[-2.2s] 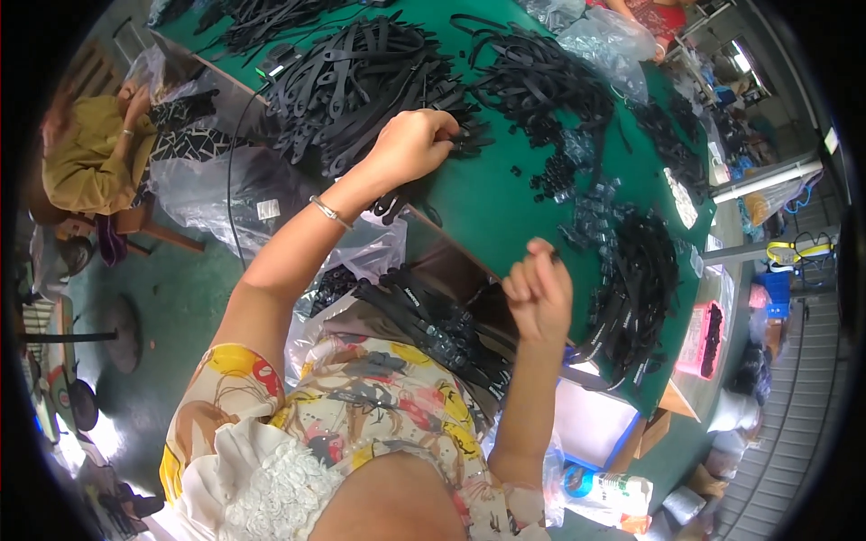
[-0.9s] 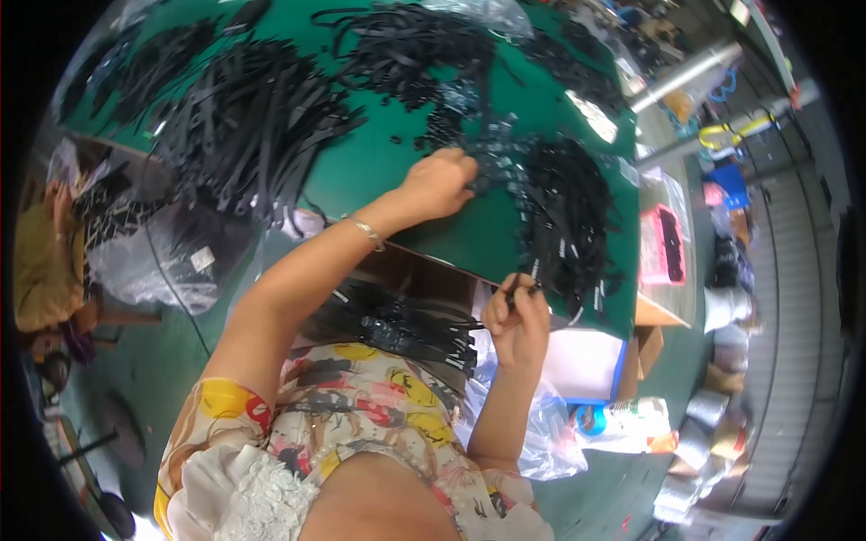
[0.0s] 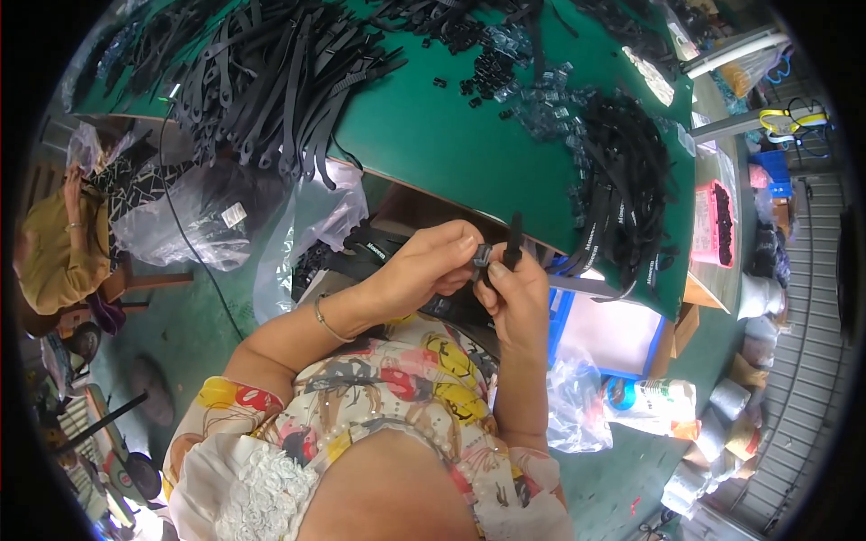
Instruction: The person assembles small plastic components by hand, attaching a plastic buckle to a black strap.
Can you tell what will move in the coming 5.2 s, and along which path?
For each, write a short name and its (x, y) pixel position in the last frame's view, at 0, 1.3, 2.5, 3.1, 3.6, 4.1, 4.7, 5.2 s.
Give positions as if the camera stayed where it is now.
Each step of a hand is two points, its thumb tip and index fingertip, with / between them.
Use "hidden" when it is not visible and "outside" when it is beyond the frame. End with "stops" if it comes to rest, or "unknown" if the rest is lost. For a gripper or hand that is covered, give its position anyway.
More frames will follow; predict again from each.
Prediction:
black rubber strap: (511, 253) (485, 272) (453, 318) (449, 291) (466, 288) (475, 314) (453, 293) (478, 283)
translucent plastic buckle: (482, 254) (449, 274) (427, 291) (431, 291) (433, 291) hidden hidden (434, 279)
left hand: (470, 238)/(476, 256) (444, 263)/(458, 267) (429, 294)/(420, 293) (428, 295)/(419, 272) (422, 282)/(421, 296) (438, 311)/(432, 329) (442, 277)/(435, 311) (434, 277)/(438, 290)
right hand: (495, 262)/(488, 257) (452, 285)/(466, 266) (422, 308)/(430, 277) (446, 285)/(450, 295) (468, 284)/(470, 302) (465, 309)/(469, 331) (430, 309)/(447, 275) (444, 293)/(463, 264)

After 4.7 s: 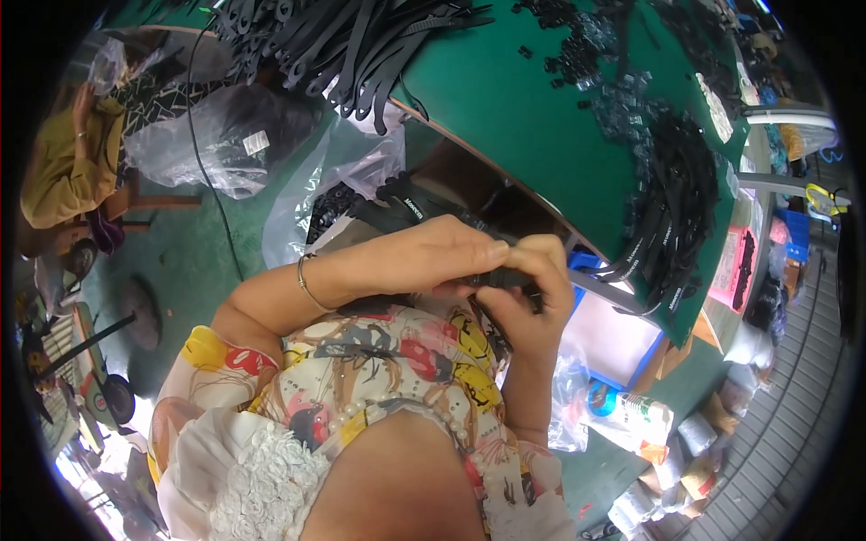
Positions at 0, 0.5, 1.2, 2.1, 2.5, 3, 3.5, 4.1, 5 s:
black rubber strap: (506, 279) (533, 273) (518, 246) (515, 267) (516, 268) (504, 253) (507, 256) (498, 264) (481, 315)
translucent plastic buckle: hidden (489, 259) (506, 217) (503, 240) (499, 236) (499, 249) (485, 249) hidden hidden
left hand: (503, 260)/(481, 293) (491, 257)/(489, 271) (511, 248)/(512, 234) (491, 219)/(479, 266) (487, 223)/(482, 268) (493, 244)/(484, 258) (482, 245)/(494, 245) (489, 252)/(474, 253) (466, 317)/(452, 317)
right hand: (476, 289)/(503, 257) (495, 275)/(519, 249) (509, 243)/(517, 228) (503, 250)/(516, 241) (501, 253)/(515, 249) (512, 259)/(512, 259) (500, 261)/(504, 246) (474, 267)/(491, 241) (493, 306)/(489, 324)

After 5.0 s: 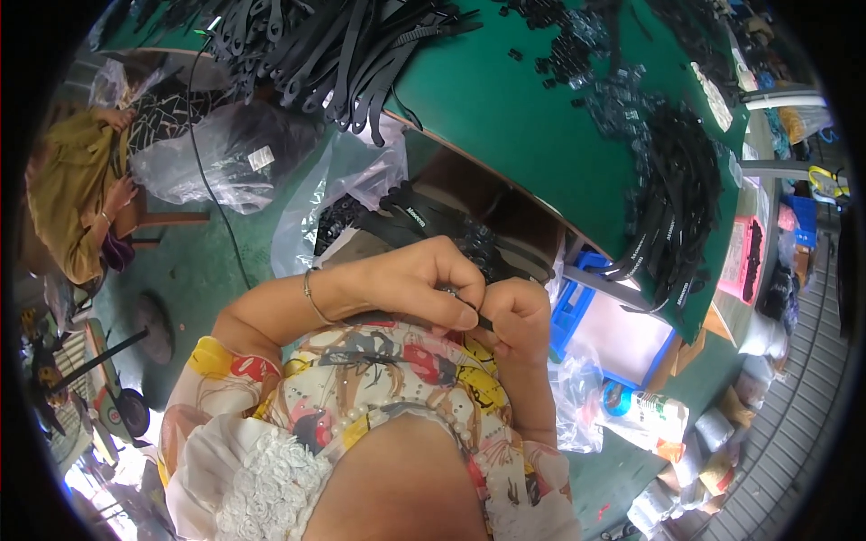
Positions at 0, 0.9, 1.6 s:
black rubber strap: (483, 321) (499, 295) (500, 296)
left hand: (468, 324)/(454, 324) (486, 272)/(478, 297) (386, 172)/(383, 155)
right hand: (494, 312)/(491, 330) (492, 299)/(510, 273) (500, 308)/(508, 284)

